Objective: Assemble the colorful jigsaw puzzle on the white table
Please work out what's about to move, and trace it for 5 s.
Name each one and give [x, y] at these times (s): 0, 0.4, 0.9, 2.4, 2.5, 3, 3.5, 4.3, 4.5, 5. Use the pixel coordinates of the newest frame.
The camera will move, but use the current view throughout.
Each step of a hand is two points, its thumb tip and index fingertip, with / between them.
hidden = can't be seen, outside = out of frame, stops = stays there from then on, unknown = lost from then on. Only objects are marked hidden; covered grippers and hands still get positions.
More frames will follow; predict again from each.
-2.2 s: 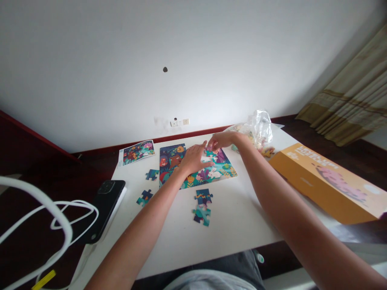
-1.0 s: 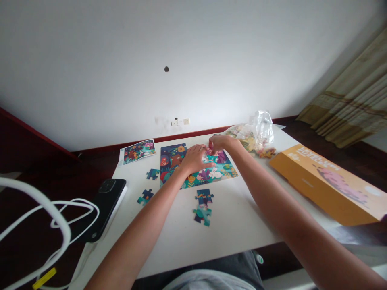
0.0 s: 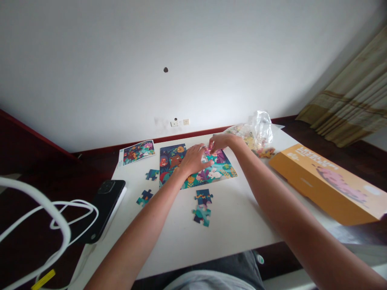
left hand: [212, 162]/[208, 150] [212, 162]/[208, 151] [212, 161]/[208, 151] [212, 161]/[209, 151] [211, 161]/[209, 153] [211, 161]/[209, 155] [212, 162]/[210, 152] [224, 170]/[224, 164] [225, 170]/[227, 161] [226, 171]/[228, 162]
right hand: [212, 155]/[210, 150] [213, 155]/[210, 150] [212, 156]/[210, 151] [213, 154]/[216, 151] [213, 153]/[217, 152] [212, 154]/[216, 152] [219, 154]/[215, 153] [219, 141]/[218, 141] [222, 130]/[219, 130] [218, 140]/[214, 134]

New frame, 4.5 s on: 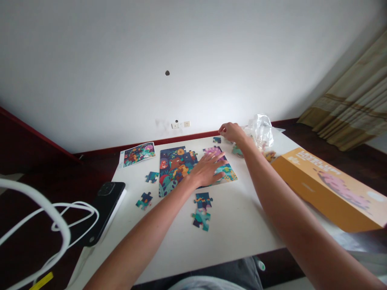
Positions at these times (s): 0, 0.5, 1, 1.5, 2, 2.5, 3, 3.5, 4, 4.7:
left hand: [225, 174]/[228, 164] [226, 174]/[228, 166] [199, 152]/[201, 146] [158, 154]/[159, 147] [157, 154]/[158, 147] [162, 156]/[165, 150] [163, 163]/[169, 154] [158, 159]/[164, 150] stops
right hand: [222, 133]/[219, 132] [218, 143]/[214, 137] [219, 143]/[215, 138] [207, 144]/[204, 139] [184, 158]/[179, 154] [226, 138]/[217, 135] [188, 168]/[182, 165] [183, 198]/[181, 190] [156, 196]/[150, 183] [146, 214]/[141, 201]

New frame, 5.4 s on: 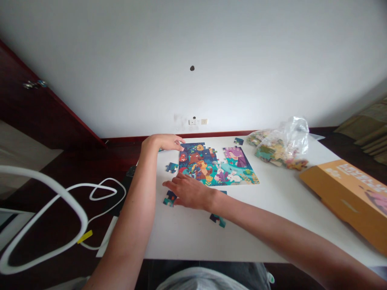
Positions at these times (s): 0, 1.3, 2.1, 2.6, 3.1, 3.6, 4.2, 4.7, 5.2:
teal and navy puzzle piece with red spot: [171, 198] [216, 150] [217, 151] [218, 151] [219, 152] [222, 151] stops
left hand: [183, 150]/[185, 144] [211, 166]/[216, 153] [217, 164]/[216, 152] [217, 164]/[218, 151] [218, 160]/[218, 151] [224, 159]/[227, 152] stops
right hand: [174, 204]/[165, 186] [221, 150]/[218, 147] [221, 150]/[221, 149] [225, 150]/[222, 147] [226, 150]/[224, 148] [230, 152]/[227, 149] stops

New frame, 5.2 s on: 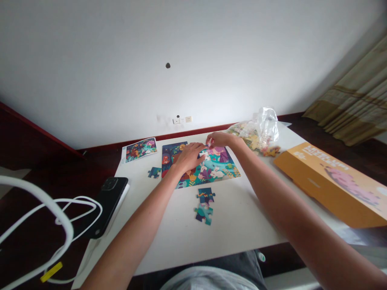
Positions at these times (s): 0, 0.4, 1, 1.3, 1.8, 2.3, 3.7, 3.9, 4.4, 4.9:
left hand: [205, 155]/[209, 148] [206, 155]/[209, 148] [190, 145]/[191, 140] [173, 153]/[174, 147] [179, 156]/[183, 146] [182, 165]/[186, 147] [181, 159]/[185, 149] stops
right hand: [211, 149]/[206, 145] [216, 144]/[214, 143] [223, 128]/[219, 126] [219, 137]/[216, 132] [219, 138]/[215, 131] [219, 134]/[214, 133] [219, 140]/[213, 137] [219, 140]/[212, 138] [216, 150]/[212, 141] [216, 149]/[212, 140]

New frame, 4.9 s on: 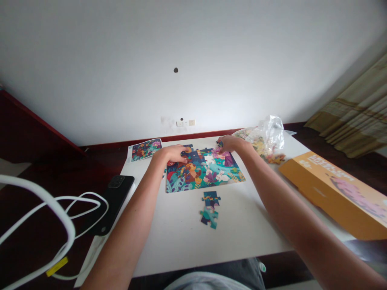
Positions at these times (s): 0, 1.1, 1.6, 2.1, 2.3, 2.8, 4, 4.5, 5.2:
dark teal puzzle piece: hidden [158, 173] [167, 170] [220, 151] [216, 152] [207, 153] [202, 154] stops
left hand: [187, 162]/[190, 151] [163, 128]/[166, 123] [167, 130]/[170, 126] [189, 157]/[192, 151] [200, 149]/[204, 136] [203, 153]/[206, 148] [187, 136]/[189, 135] [179, 134]/[183, 133] [177, 134]/[181, 133]
right hand: [221, 154]/[217, 144] [158, 181]/[156, 169] [169, 174]/[162, 173] [220, 152]/[218, 149] [220, 152]/[217, 150] [215, 155]/[209, 154] [215, 188]/[205, 181] [214, 201]/[202, 194] [222, 202]/[202, 194]

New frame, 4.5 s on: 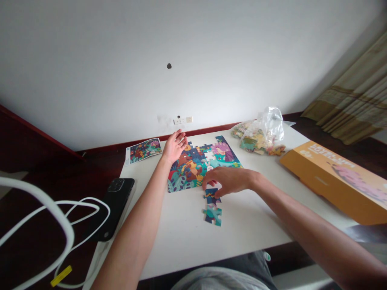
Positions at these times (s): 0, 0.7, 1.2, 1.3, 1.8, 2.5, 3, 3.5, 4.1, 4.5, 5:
navy puzzle piece with orange marks: [212, 196] [213, 196] [215, 191] [215, 191] [221, 161] stops
turquoise and purple puzzle piece: [213, 215] [213, 215] [213, 215] [213, 215] [213, 215] [213, 215] [213, 214] [198, 191] [202, 167] stops
right hand: [216, 197]/[205, 192] [224, 198]/[205, 191] [221, 197]/[212, 183] [220, 197]/[213, 184] [222, 163]/[221, 160] [228, 225]/[203, 215] [222, 221]/[211, 209] [200, 191]/[201, 187] [224, 152]/[223, 151] [222, 167]/[219, 160] [221, 170]/[218, 162]

